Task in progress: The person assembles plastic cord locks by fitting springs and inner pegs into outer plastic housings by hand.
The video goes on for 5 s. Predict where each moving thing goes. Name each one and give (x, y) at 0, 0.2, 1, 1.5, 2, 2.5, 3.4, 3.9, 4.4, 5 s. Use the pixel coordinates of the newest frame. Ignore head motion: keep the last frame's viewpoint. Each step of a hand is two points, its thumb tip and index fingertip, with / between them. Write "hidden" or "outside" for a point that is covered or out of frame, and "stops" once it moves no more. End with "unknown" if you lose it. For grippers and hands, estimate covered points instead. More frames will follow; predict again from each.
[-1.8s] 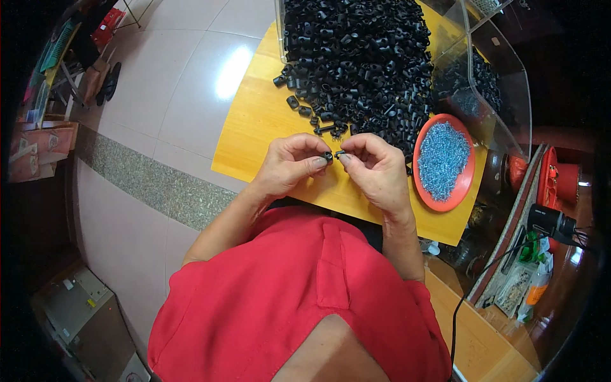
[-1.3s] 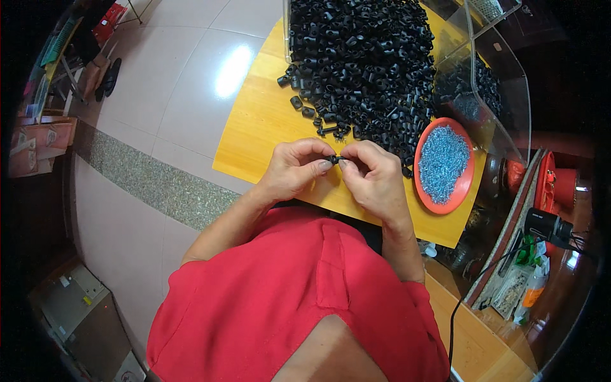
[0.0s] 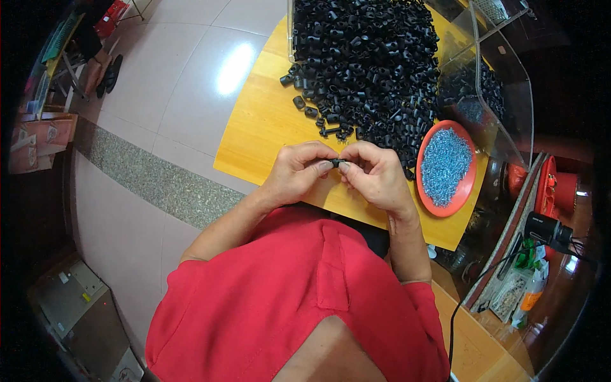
black cord lock housing: (299, 102) (299, 102) (299, 102) (299, 102) (299, 102) (293, 107) (331, 157) (323, 151) (324, 153) (331, 160)
black inner peg: hidden hidden hidden hidden hidden hidden hidden hidden (345, 143) (350, 161)
left hand: (328, 167)/(334, 161) (328, 167)/(335, 160) (331, 170)/(337, 165) (326, 164)/(329, 144) (290, 110)/(297, 96) (296, 115)/(300, 104) (328, 162)/(328, 148) (315, 154)/(321, 140) (318, 155)/(323, 144) (327, 162)/(332, 155)
right hand: (343, 166)/(342, 162) (344, 160)/(343, 158) (338, 171)/(341, 167) (506, 114)/(498, 109) (354, 148)/(352, 140) (353, 148)/(348, 139) (344, 179)/(344, 160) (350, 144)/(346, 136) (350, 149)/(350, 143) (351, 168)/(351, 157)

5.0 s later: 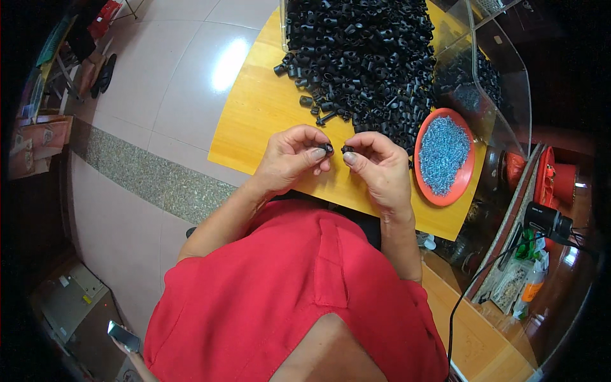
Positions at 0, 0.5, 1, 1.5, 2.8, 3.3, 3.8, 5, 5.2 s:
black cord lock housing: (305, 100) (305, 100) (305, 100) (305, 100) (305, 100) (305, 100) (309, 99) (347, 155) (352, 165)
small metal spring: hidden hidden hidden hidden hidden hidden hidden (388, 153) (376, 150)
left hand: (323, 151)/(329, 143) (327, 155)/(331, 148) (325, 159)/(332, 155) (328, 159)/(332, 157) (323, 161)/(328, 140) (318, 157)/(324, 143) (301, 104)/(309, 93) (347, 174)/(354, 167) (347, 172)/(351, 160)
right hand: (347, 156)/(348, 145) (346, 156)/(347, 149) (345, 157)/(344, 152) (342, 160)/(344, 154) (509, 102)/(505, 96) (465, 164)/(467, 155) (464, 165)/(469, 160) (389, 160)/(392, 152) (378, 159)/(381, 150)

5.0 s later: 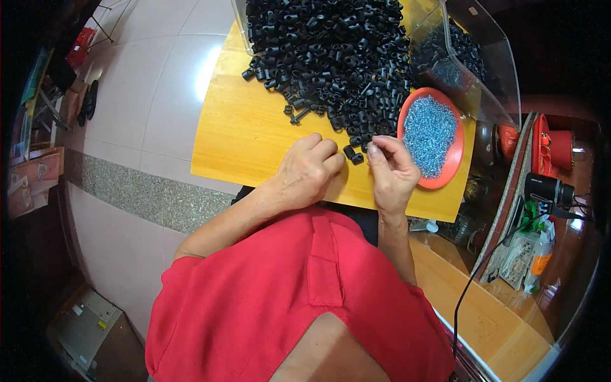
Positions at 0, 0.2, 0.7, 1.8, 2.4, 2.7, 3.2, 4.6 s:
black cord lock housing: (327, 151) (334, 159) (317, 155) (284, 134) (292, 129) (313, 128) (316, 129) (319, 134)
small metal spring: (369, 142) (356, 141) (323, 148) hidden hidden hidden hidden hidden
black inner peg: hidden hidden hidden hidden (329, 101) (329, 114) (327, 126) hidden
left hand: (331, 169)/(337, 161) (330, 167)/(331, 155) (317, 161)/(316, 140) (286, 142)/(286, 127) (295, 134)/(294, 121) (312, 134)/(314, 123) (313, 135)/(318, 123) (313, 140)/(318, 132)
right hand: (372, 149)/(374, 140) (360, 150)/(361, 140) (330, 152)/(332, 143) (299, 122)/(299, 119) (330, 107)/(329, 98) (335, 115)/(328, 104) (332, 126)/(332, 121) (330, 132)/(330, 129)

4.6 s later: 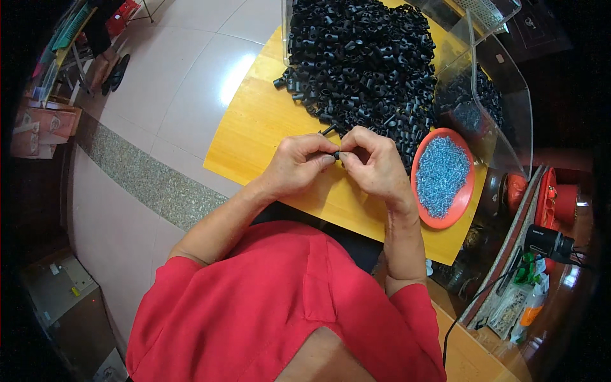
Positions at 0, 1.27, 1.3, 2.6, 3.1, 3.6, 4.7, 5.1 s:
black cord lock housing: hidden hidden hidden (356, 158) (339, 146) (321, 126) (294, 116) (321, 135)
small metal spring: hidden hidden hidden (396, 161) (354, 146) (345, 158) (344, 151) (344, 148)
left hand: (329, 160)/(335, 153) (329, 159)/(335, 140) (329, 159)/(336, 140) (349, 159)/(357, 154) (335, 142)/(342, 139) (314, 120)/(322, 119) (285, 114)/(294, 104) (313, 133)/(322, 123)
right hand: (347, 155)/(348, 152) (485, 171)/(488, 165) (478, 179)/(481, 173) (401, 157)/(397, 154) (359, 146)/(358, 142) (371, 160)/(374, 151) (308, 161)/(310, 155) (353, 155)/(351, 148)

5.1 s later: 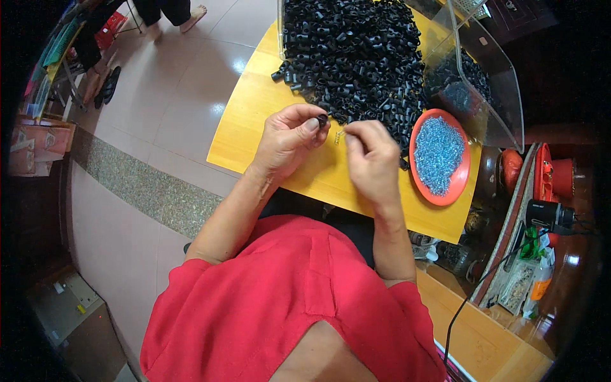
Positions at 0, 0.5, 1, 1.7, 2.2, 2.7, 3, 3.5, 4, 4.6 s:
black cord lock housing: (322, 120) (341, 144) (334, 154) (324, 134) (336, 133) (337, 133) (336, 134) (336, 137) (335, 145) (334, 124)
left hand: (314, 119)/(322, 109) (335, 144)/(341, 139) (328, 147)/(335, 146) (314, 129)/(326, 129) (330, 131)/(337, 127) (330, 132)/(337, 129) (330, 135)/(337, 131) (328, 138)/(334, 134) (329, 143)/(333, 141) (326, 130)/(326, 123)
right hand: (353, 137)/(350, 131) (355, 144)/(353, 139) (340, 106)/(341, 101) (331, 92)/(334, 85) (355, 125)/(354, 116) (348, 132)/(349, 126) (349, 137)/(348, 132) (345, 139)/(346, 135) (338, 150)/(341, 143) (345, 131)/(345, 126)

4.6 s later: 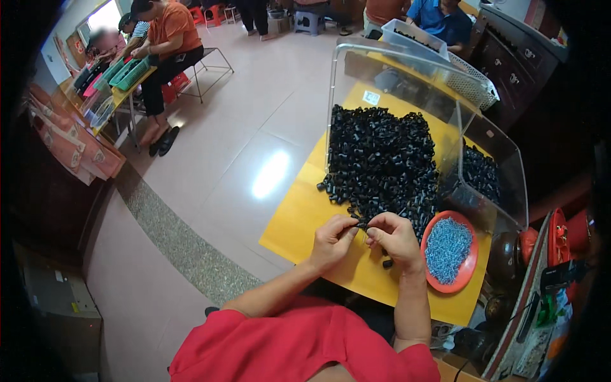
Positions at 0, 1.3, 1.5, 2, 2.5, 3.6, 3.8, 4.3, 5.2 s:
small metal spring: hidden hidden hidden hidden hidden (464, 249) (436, 245) (362, 215) (364, 220)
left hand: (356, 230)/(356, 224) (359, 234)/(357, 236) (357, 231)/(357, 233) (346, 213)/(348, 211) (350, 216)/(355, 207) (347, 210)/(348, 202) (345, 211)/(347, 202) (351, 218)/(356, 213) (353, 207)/(354, 201)
right hand: (369, 231)/(370, 227) (442, 207)/(443, 197) (500, 180)/(510, 169) (466, 258)/(471, 245) (465, 255)/(469, 246) (464, 250)/(464, 247) (438, 248)/(438, 242) (368, 218)/(367, 214) (366, 227)/(371, 213)

